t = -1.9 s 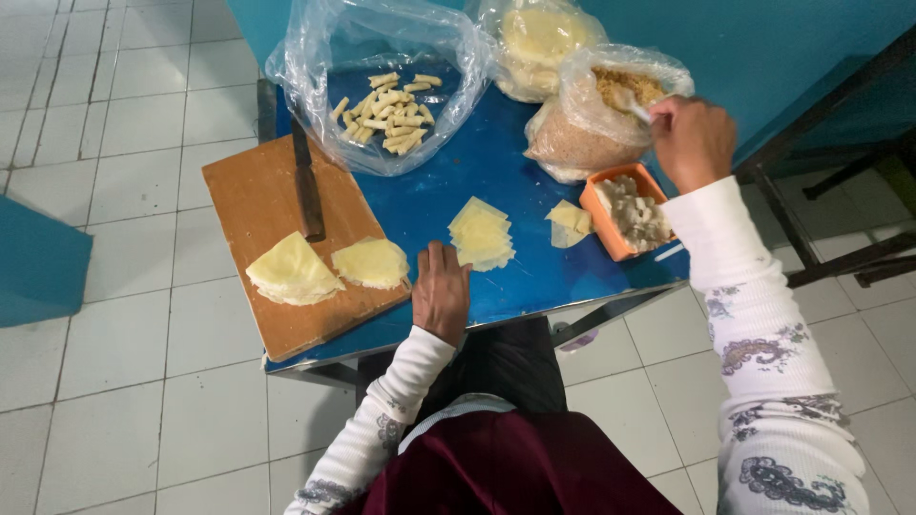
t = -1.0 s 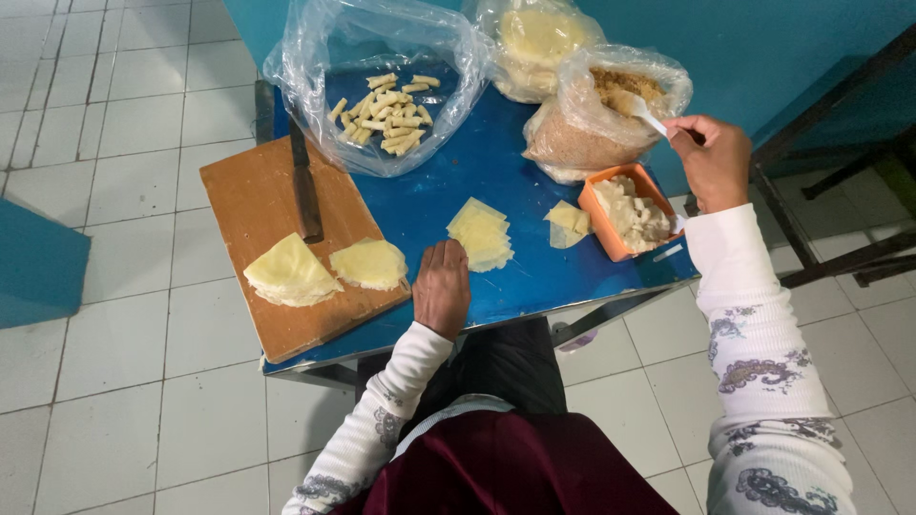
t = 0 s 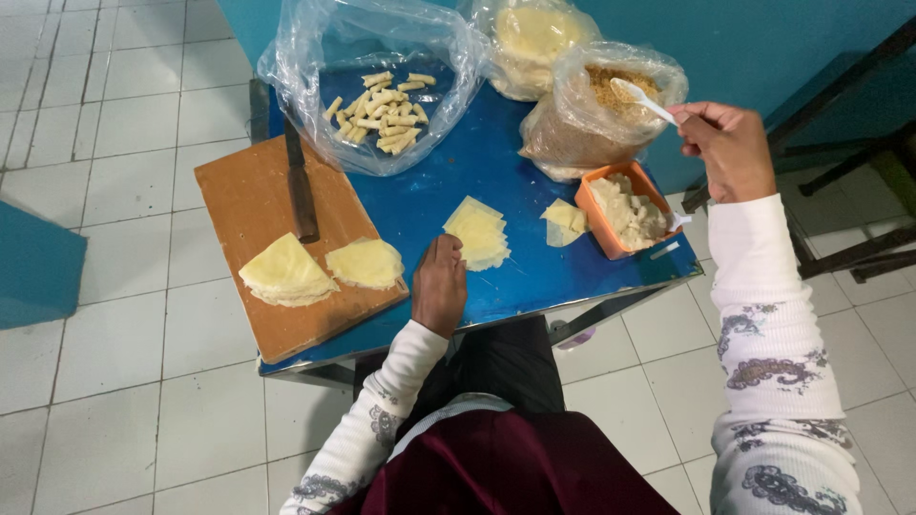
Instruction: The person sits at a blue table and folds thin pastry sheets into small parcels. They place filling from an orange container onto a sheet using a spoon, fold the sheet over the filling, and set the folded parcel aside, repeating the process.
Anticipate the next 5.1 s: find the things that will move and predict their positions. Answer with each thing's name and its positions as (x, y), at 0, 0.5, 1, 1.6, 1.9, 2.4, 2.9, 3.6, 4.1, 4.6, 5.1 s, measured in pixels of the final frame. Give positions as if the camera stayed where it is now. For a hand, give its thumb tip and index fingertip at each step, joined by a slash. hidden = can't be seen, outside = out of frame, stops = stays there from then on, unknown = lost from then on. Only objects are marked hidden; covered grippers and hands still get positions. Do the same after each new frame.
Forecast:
white plastic spoon: (647, 103) (640, 106) (523, 218) (498, 253) (505, 246) (624, 102) (630, 118) stops
left hand: (462, 261)/(459, 246) (461, 262)/(457, 244) (460, 259)/(454, 239) (463, 257)/(455, 236) (465, 255)/(460, 234) (478, 269)/(470, 241) (474, 270)/(472, 244) (483, 273)/(478, 251) (472, 244)/(474, 243) (476, 250)/(471, 247) (469, 242)/(464, 245)
right hand: (676, 114)/(668, 108) (663, 108)/(654, 103) (558, 220)/(546, 216) (539, 257)/(524, 248) (546, 248)/(532, 241) (649, 110)/(645, 96) (508, 254)/(516, 245) (495, 253)/(496, 249) (491, 246)/(488, 237) (487, 256)/(488, 245) (485, 252)/(483, 240)

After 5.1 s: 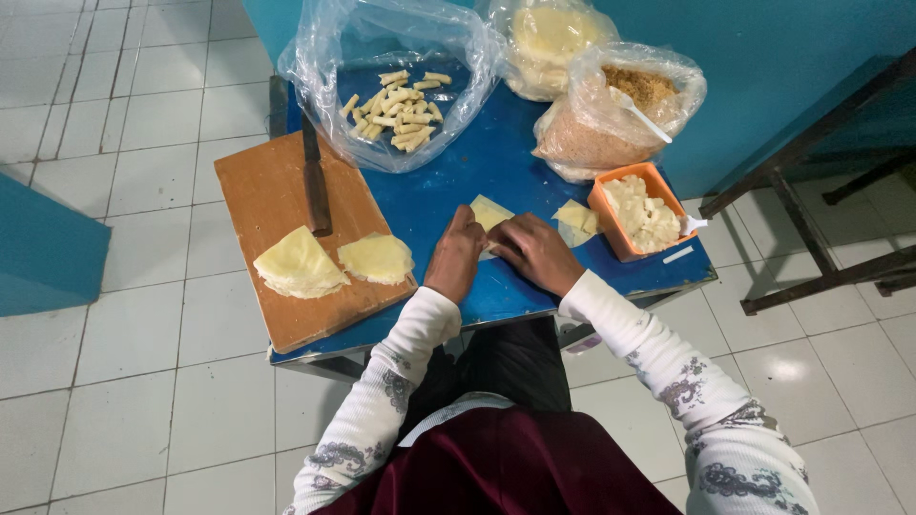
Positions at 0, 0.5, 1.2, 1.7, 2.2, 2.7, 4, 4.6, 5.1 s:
white plastic spoon: (646, 120) (646, 120) (646, 120) (656, 115) (646, 117) (666, 109) (673, 124) (536, 225) (503, 246)
thin yellow pastry sheet: (487, 246) (487, 238) (484, 183) hidden hidden hidden hidden hidden hidden
left hand: (479, 241)/(475, 244) (484, 253)/(477, 242) (490, 279)/(484, 251) (472, 257)/(460, 246) (472, 250)/(468, 248) (469, 254)/(467, 245) (471, 253)/(463, 228) stops
right hand: (495, 251)/(493, 240) (504, 255)/(491, 231) (470, 178)/(466, 136) (658, 100)/(660, 99) (658, 115)/(655, 114) (686, 113)/(675, 111) (694, 125)/(685, 119) (569, 229)/(558, 226) (542, 248)/(531, 240)

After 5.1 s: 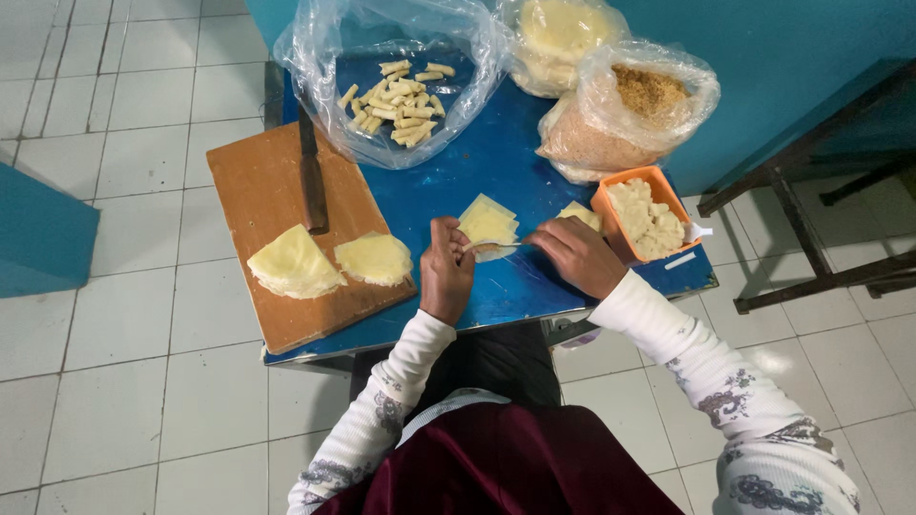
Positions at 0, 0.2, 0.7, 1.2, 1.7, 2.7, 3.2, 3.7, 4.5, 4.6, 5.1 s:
white plastic spoon: (502, 245) (502, 245) (646, 114) (652, 125) stops
left hand: (473, 248)/(457, 222) (473, 248)/(460, 221) (478, 252)/(466, 226) (484, 267)/(474, 233) (487, 270)/(481, 235) (491, 261)/(484, 247) (489, 272)/(483, 247) (476, 236)/(479, 233) (475, 235)/(476, 231) (474, 234)/(476, 230) (481, 242)/(475, 234)
right hand: (542, 249)/(531, 240) (546, 248)/(532, 239) (669, 129)/(663, 110) (519, 248)/(523, 242) (514, 242)/(515, 236) (494, 230)/(496, 227) (501, 250)/(497, 243) (495, 236)/(491, 230) (490, 243)/(490, 236) stops

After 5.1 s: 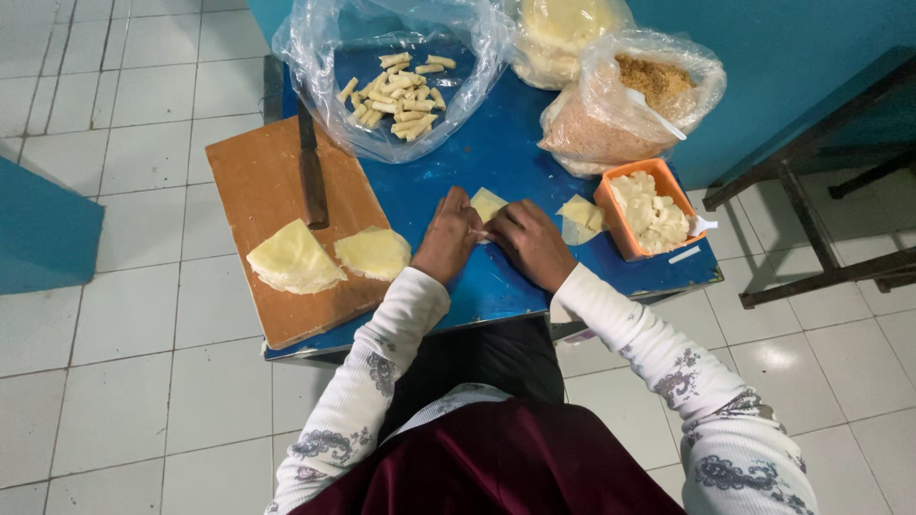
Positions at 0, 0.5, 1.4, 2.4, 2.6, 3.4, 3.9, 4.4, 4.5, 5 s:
white plastic spoon: (657, 116) (657, 116) (657, 116) (658, 103) (660, 113) (683, 112) (681, 108) (513, 220) (509, 223) (526, 218)
left hand: (483, 237)/(477, 229) (466, 245)/(472, 223) (464, 262)/(475, 232) (472, 235)/(472, 224) (475, 234)/(471, 221) (471, 234)/(465, 210) (471, 234)/(463, 207) (472, 235)/(458, 201) (472, 233)/(458, 199) (475, 231)/(466, 200)
right hand: (494, 238)/(492, 225) (495, 232)/(480, 204) (509, 72)/(508, 34) (685, 105)/(678, 100) (681, 117)/(676, 108) (712, 129)/(706, 116) (711, 130)/(706, 119) (542, 219)/(536, 214) (541, 223)/(536, 219) (564, 222)/(559, 216)

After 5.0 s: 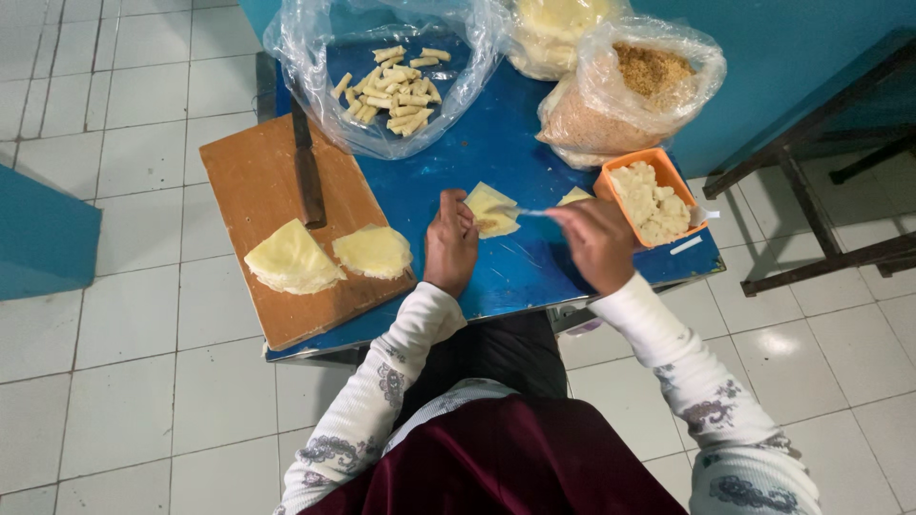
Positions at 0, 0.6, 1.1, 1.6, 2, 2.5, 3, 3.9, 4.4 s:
white plastic spoon: (525, 212) (657, 105) stops
left hand: (474, 226)/(464, 194) (481, 235)/(482, 211) (480, 241)/(485, 218) (478, 241)/(483, 220) (477, 243)/(482, 221) (487, 247)/(484, 221) (473, 206)/(479, 206) (486, 209)/(477, 206) (479, 201)/(477, 206)
right hand: (564, 215)/(558, 209) (559, 184)/(553, 175) (516, 223)/(520, 215) (515, 223)/(524, 216) (512, 219)/(514, 211) (503, 228)/(503, 222) (492, 212)/(490, 206) stops

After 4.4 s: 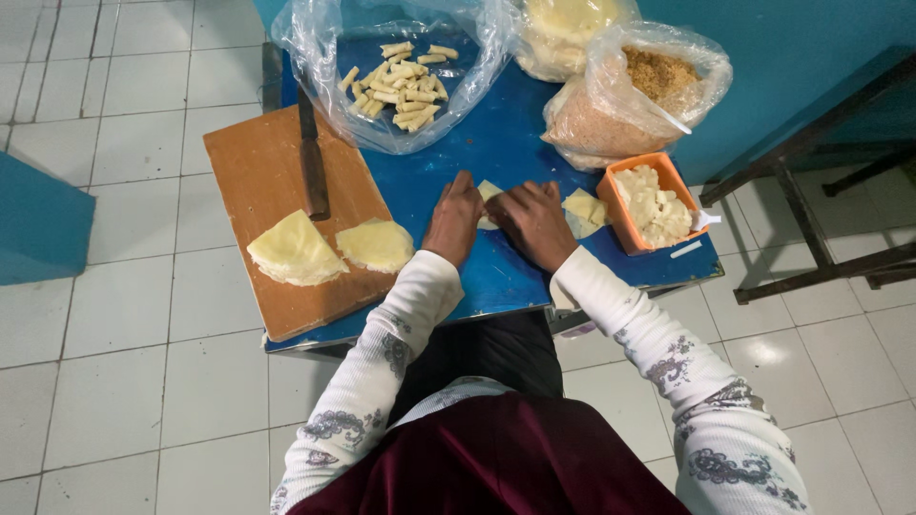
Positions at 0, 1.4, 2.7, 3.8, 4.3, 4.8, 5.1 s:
white plastic spoon: (663, 110) hidden (685, 93) (687, 99) (690, 91) (515, 203) (511, 209)
left hand: (482, 200)/(479, 204) (470, 246)/(483, 218) (464, 218)/(456, 209) (469, 212)/(470, 202) (469, 215)/(462, 186) stops
right hand: (491, 214)/(492, 206) (629, 47)/(621, 45) (707, 106)/(703, 101) (709, 115)/(705, 106) (714, 108)/(710, 96) (545, 205)/(539, 202) (540, 211)/(539, 208)

